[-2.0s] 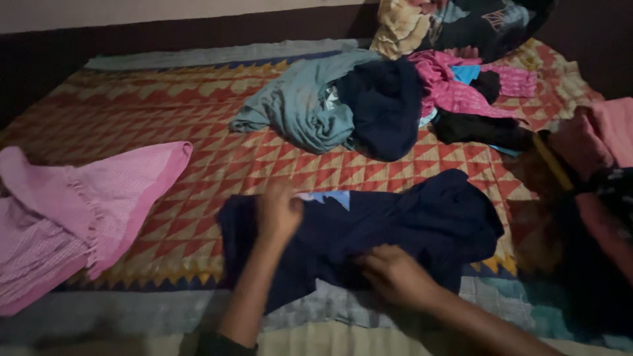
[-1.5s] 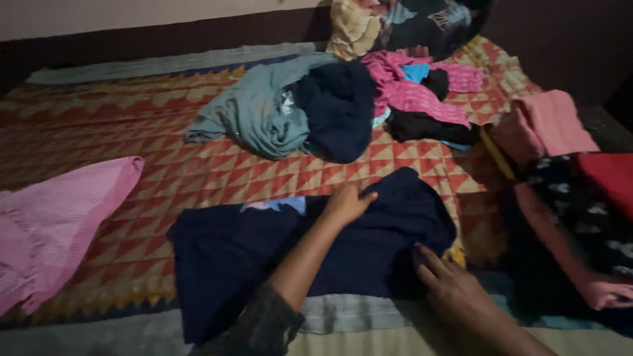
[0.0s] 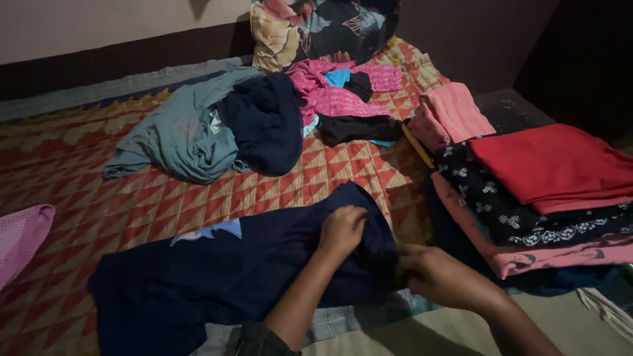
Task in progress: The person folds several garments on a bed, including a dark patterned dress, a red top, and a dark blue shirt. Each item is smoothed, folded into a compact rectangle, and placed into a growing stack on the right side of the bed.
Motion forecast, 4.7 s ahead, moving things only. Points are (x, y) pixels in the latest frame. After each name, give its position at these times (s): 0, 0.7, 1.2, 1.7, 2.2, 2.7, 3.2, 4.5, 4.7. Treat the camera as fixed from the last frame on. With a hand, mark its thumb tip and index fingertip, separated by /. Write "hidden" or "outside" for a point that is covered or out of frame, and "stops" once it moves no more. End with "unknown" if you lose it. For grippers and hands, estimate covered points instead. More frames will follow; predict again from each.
dark blue printed T-shirt: (247, 272) (241, 270) (244, 269) (242, 273) (255, 265) (253, 261) (244, 262) (263, 273) (255, 269)
left hand: (366, 219)/(364, 211) (384, 228)/(380, 218) (393, 224)/(388, 214) (386, 230)/(380, 219) (249, 274)/(251, 259) (223, 296)/(230, 283) (224, 309)/(230, 289) (346, 218)/(337, 207) (373, 205)/(356, 194)
right hand: (412, 283)/(403, 277) (400, 243)/(399, 227) (403, 233)/(408, 222) (390, 241)/(384, 214) (404, 241)/(404, 226) (418, 223)/(411, 208) (418, 202)/(408, 189) (437, 291)/(421, 274) (433, 294)/(415, 280)

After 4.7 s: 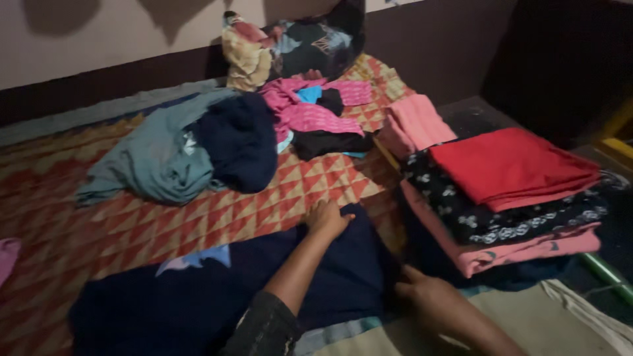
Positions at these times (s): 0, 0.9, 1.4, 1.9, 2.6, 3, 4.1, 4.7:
dark blue printed T-shirt: (237, 295) (235, 299) (239, 298) (257, 295) (276, 287) (277, 292) (284, 290) (279, 293)
left hand: (353, 219)/(336, 210) (367, 217)/(365, 209) (372, 197)/(378, 195) (351, 226)/(355, 212) (206, 338)/(217, 323) (189, 353)/(186, 342) (125, 333)/(111, 340) (139, 342)/(117, 351)
right hand: (416, 304)/(398, 291) (423, 329)/(405, 314) (417, 332)/(407, 322) (410, 325)/(414, 315) (319, 330)/(322, 314) (330, 340)/(323, 313) outside outside

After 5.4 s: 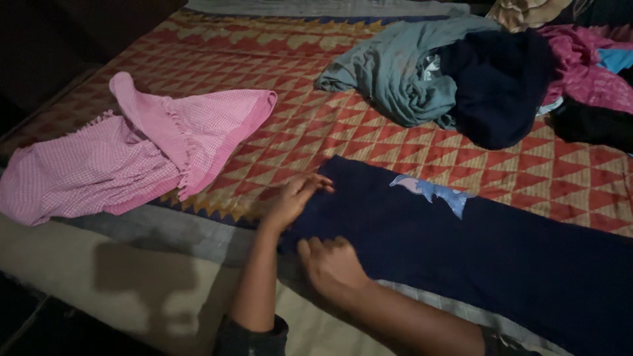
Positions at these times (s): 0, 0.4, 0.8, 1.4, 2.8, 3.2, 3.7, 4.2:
dark blue printed T-shirt: (470, 252) (489, 256) (494, 257) (498, 258) (444, 241) (450, 247) (461, 250) (463, 250)
left hand: (312, 180)/(323, 185) (328, 190)/(323, 181) (329, 190)/(327, 177) (341, 181)/(334, 195) (375, 162)/(363, 147) (525, 280)/(521, 252) (413, 194)/(413, 179) (395, 177)/(392, 169)
right hand: (305, 268)/(311, 254) (400, 194)/(399, 198) (398, 213)/(415, 186) (393, 238)/(402, 214) (426, 256)/(431, 216) (538, 237)/(509, 225) (535, 240)/(537, 212) (419, 288)/(418, 240)

